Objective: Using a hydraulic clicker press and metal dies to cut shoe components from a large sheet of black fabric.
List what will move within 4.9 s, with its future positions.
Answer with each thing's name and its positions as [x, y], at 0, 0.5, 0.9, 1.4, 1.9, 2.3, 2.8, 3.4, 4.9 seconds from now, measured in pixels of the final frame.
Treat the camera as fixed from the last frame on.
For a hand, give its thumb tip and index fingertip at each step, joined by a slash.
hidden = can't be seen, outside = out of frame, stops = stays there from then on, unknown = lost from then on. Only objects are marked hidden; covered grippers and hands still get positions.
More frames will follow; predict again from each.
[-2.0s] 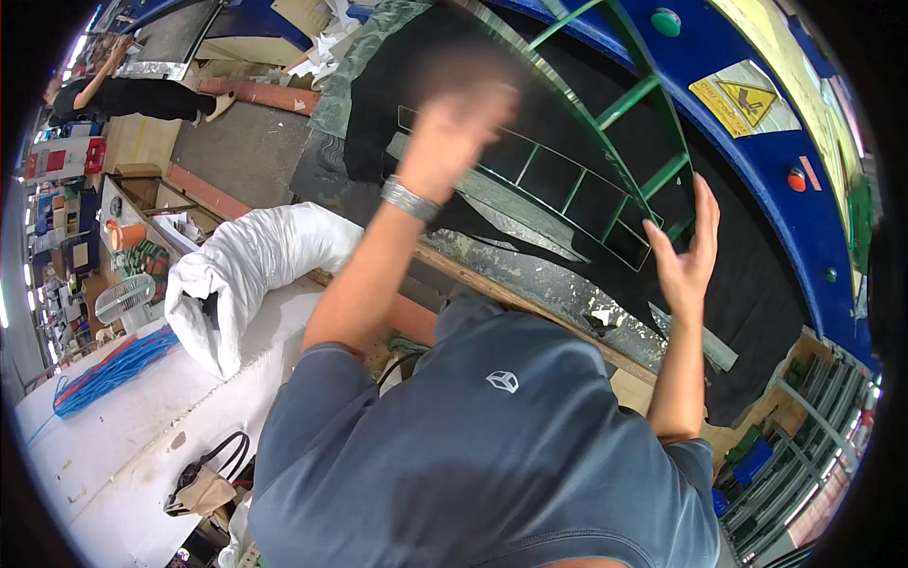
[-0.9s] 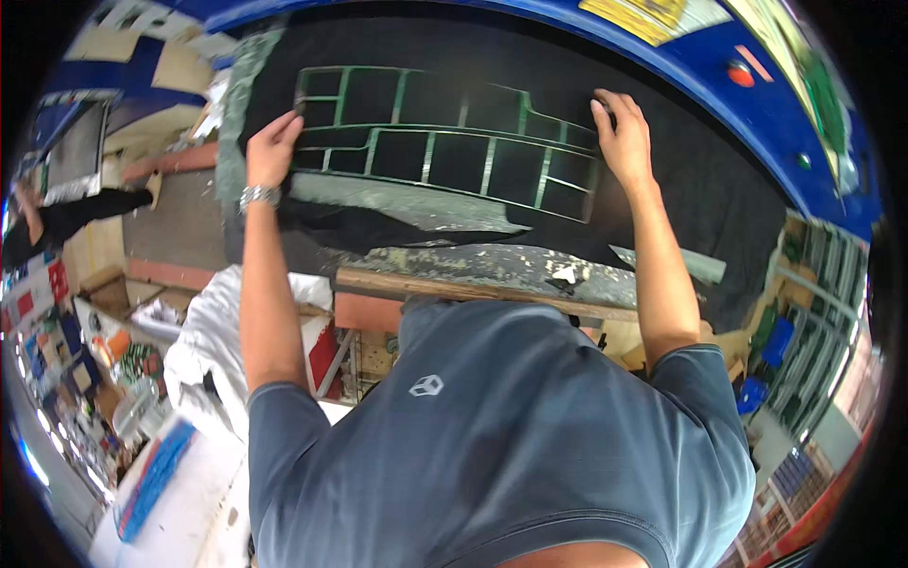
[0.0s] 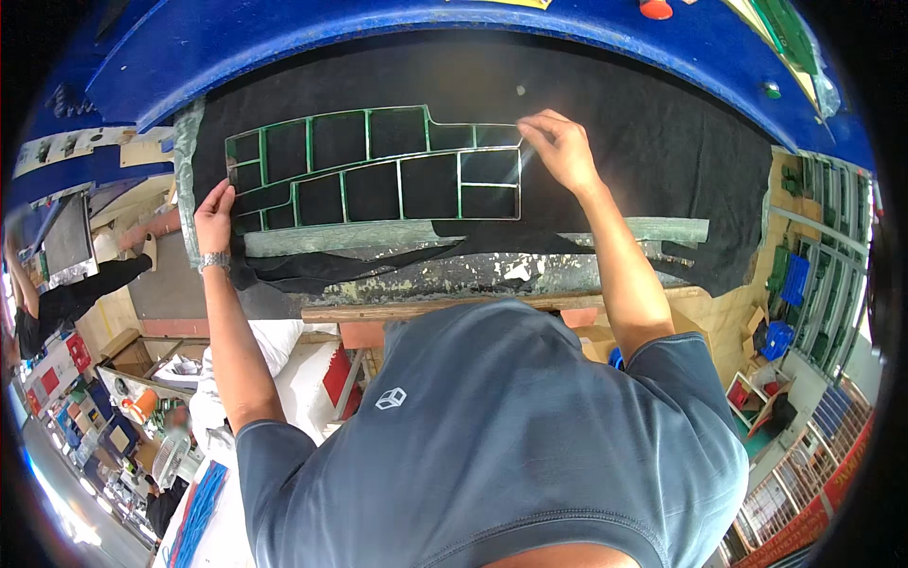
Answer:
green metal cutting die: [362, 138] [339, 197] stops
green metal cutting die: [376, 192] [376, 192] [376, 192] [376, 192] [376, 192] [376, 192] [347, 250] [392, 347] [437, 364]
sliding press table with wooden front edge: [475, 275] [461, 228] [446, 183] [461, 174] [463, 167] [447, 244] [440, 362] stops
left hand: [231, 187]/[227, 178] [419, 300]/[417, 277] [409, 246]/[408, 228] [409, 221]/[406, 199] [400, 201]/[405, 182] [409, 273]/[406, 255] [215, 247]/[220, 241] [253, 268]/[242, 272] [348, 425]/[350, 417]
right hand: [523, 128]/[522, 121] [438, 159]/[444, 129] [275, 115]/[291, 101] [515, 233]/[528, 218] [542, 220]/[553, 202] [530, 282]/[548, 266] [379, 286]/[377, 276] [455, 392]/[467, 391] [321, 259]/[338, 237]

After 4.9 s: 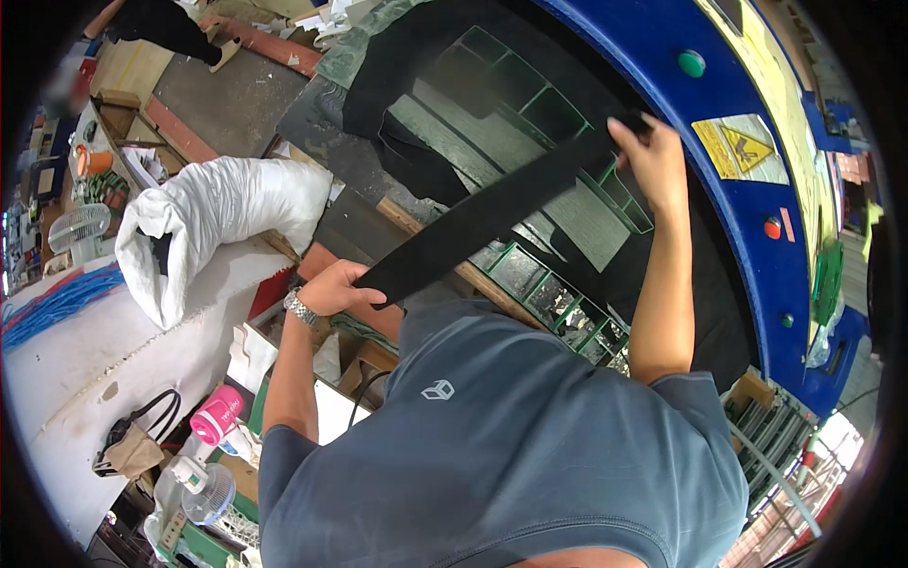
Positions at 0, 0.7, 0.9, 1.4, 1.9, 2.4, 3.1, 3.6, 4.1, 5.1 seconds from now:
green metal cutting die: [546, 114] [560, 105] [586, 107] [668, 206] [675, 221] stops
long black cut fabric piece: [485, 216] [507, 216] [507, 216] [507, 216] [507, 216] [507, 216] hidden hidden hidden hidden
long black cut fabric piece: hidden hidden hidden [530, 110] [604, 95] [441, 258] [477, 236] [481, 226] [502, 210] [531, 471]
left hand: [383, 299]/[386, 294] [386, 144]/[385, 133] [433, 81]/[424, 68] [485, 65]/[468, 51] outside [301, 253]/[291, 254] [362, 287]/[362, 279] [384, 282]/[373, 280] [386, 250]/[382, 241] [528, 376]/[519, 346]
right hand: [607, 123]/[612, 125] [561, 133]/[575, 85] [587, 133]/[601, 88] [665, 235]/[688, 209] [623, 168]/[622, 157] [562, 243]/[557, 243] [598, 184]/[600, 180] [586, 165]/[600, 156] [589, 167]/[599, 153] outside

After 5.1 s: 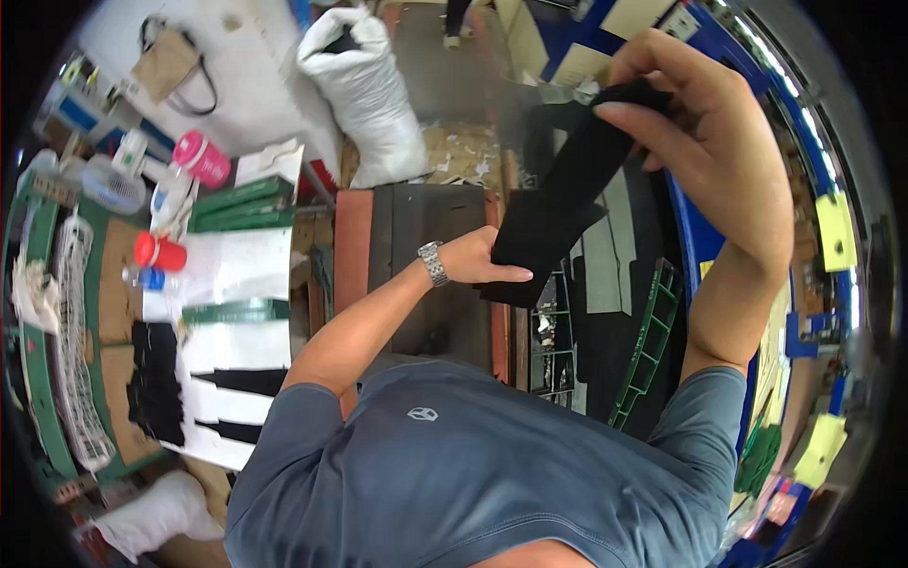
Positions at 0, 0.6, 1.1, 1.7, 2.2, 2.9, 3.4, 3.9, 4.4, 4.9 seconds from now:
long black cut fabric piece: [560, 206] [311, 381] [244, 427] [247, 438] [247, 439] [247, 439] [247, 439] hidden hidden hidden
left hand: [523, 275]/[532, 253] [356, 403]/[355, 393] [318, 456]/[317, 446] [304, 447]/[308, 442] [334, 443]/[340, 440] [316, 443]/[314, 438] [346, 398]/[349, 384] [460, 303]/[466, 302] [556, 310]/[560, 311] [575, 327]/[579, 327]
right hand: [613, 108]/[619, 88] [229, 276]/[217, 257] [165, 351]/[162, 340] [199, 416]/[195, 412] [219, 417]/[214, 414] [339, 364]/[343, 354] [445, 380]/[450, 371] [575, 374]/[579, 369] [592, 428]/[598, 429] [621, 391]/[647, 397]

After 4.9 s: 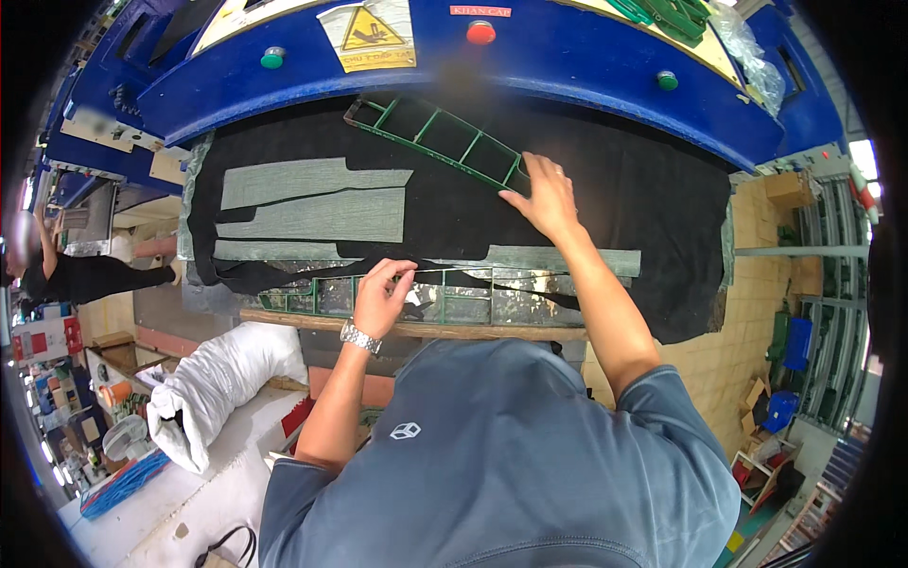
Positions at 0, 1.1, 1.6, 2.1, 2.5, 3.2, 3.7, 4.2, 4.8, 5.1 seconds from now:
green metal cutting die: [451, 142] [521, 218] [534, 175] [524, 207] [519, 214] [516, 219] [499, 220] [490, 223] [477, 225] [519, 220]
left hand: [411, 274]/[413, 267] [394, 246]/[395, 237] [392, 240]/[391, 231] [409, 243]/[395, 223] [415, 247]/[401, 228] [401, 250]/[388, 229] [399, 248]/[385, 225] [390, 248]/[376, 223] [389, 250]/[373, 229] [396, 251]/[382, 233]
right hand: [509, 193]/[526, 156] [586, 248]/[575, 210] [591, 215]/[585, 176] [587, 237]/[577, 201] [586, 241]/[575, 205] [624, 249]/[640, 214] [698, 278]/[712, 268] [700, 280]/[718, 287] [691, 258]/[704, 250] [633, 244]/[639, 222]

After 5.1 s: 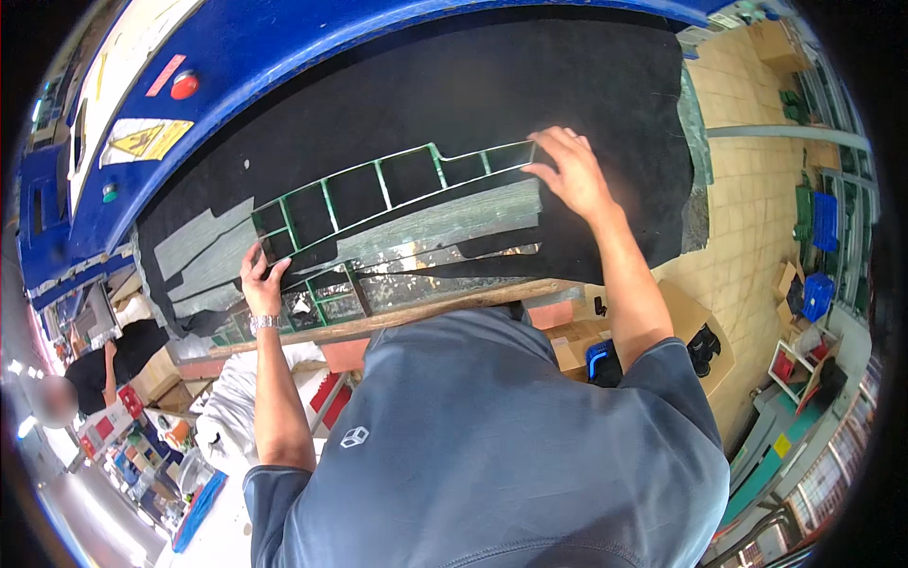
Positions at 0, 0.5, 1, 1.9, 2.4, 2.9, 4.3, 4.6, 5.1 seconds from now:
green metal cutting die: [380, 187] [446, 167] [459, 159] [455, 166] [455, 162] [448, 165] [447, 163] [453, 164] [455, 167]
left hand: [285, 264]/[269, 251] [353, 242]/[333, 225] [362, 235]/[343, 218] [354, 239]/[338, 225] [349, 237]/[329, 219] [353, 236]/[332, 216] [358, 235]/[335, 215] [354, 236]/[332, 216] [351, 235]/[330, 217]
right hand: [531, 168]/[533, 136] [606, 153]/[612, 125] [612, 148]/[621, 121] [603, 158]/[618, 129] [599, 153]/[614, 123] [556, 141]/[561, 109] [565, 167]/[563, 102] [610, 152]/[618, 122] [611, 157]/[618, 130]

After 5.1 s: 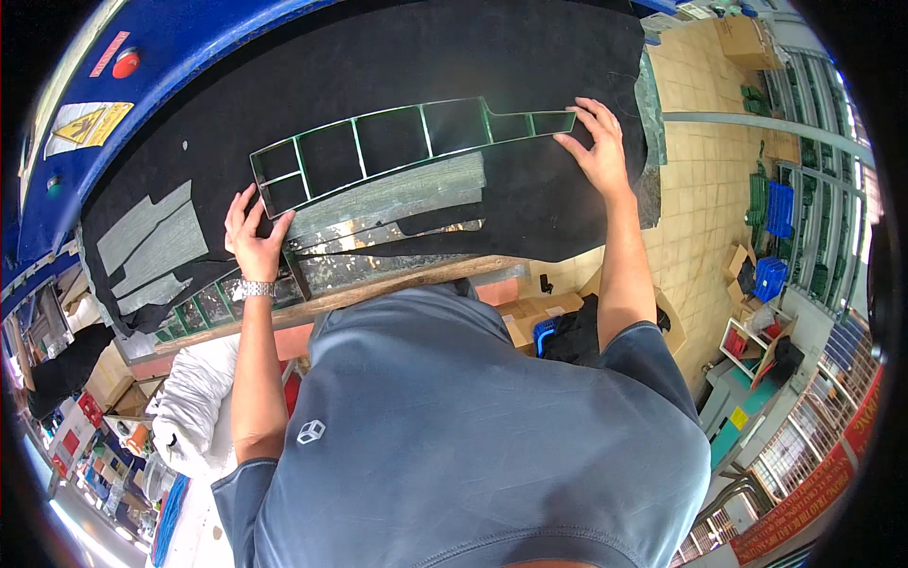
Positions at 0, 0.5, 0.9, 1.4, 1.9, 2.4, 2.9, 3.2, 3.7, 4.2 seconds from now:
green metal cutting die: [397, 142] [368, 148] [365, 144] [365, 145] [369, 147] [363, 154] [360, 150] [344, 154] stops
green metal cutting die: [224, 301] [224, 301] [224, 301] [224, 301] [224, 301] [224, 301] [226, 302] [225, 301] [230, 276] [356, 83]
left hand: [289, 216]/[268, 197] [256, 224]/[238, 207] [264, 220]/[245, 205] [265, 228]/[247, 211] [265, 226]/[248, 210] [264, 230]/[247, 217] [216, 290]/[211, 280] [214, 284]/[213, 285] [212, 249]/[213, 241] [194, 173]/[193, 161]
right hand: [562, 136]/[572, 109] [525, 141]/[537, 115] [530, 134]/[540, 111] [529, 135]/[539, 110] [531, 137]/[543, 112] [529, 141]/[540, 116] [509, 125]/[516, 103] [385, 176]/[378, 160] [298, 286]/[229, 248] [452, 105]/[427, 41]

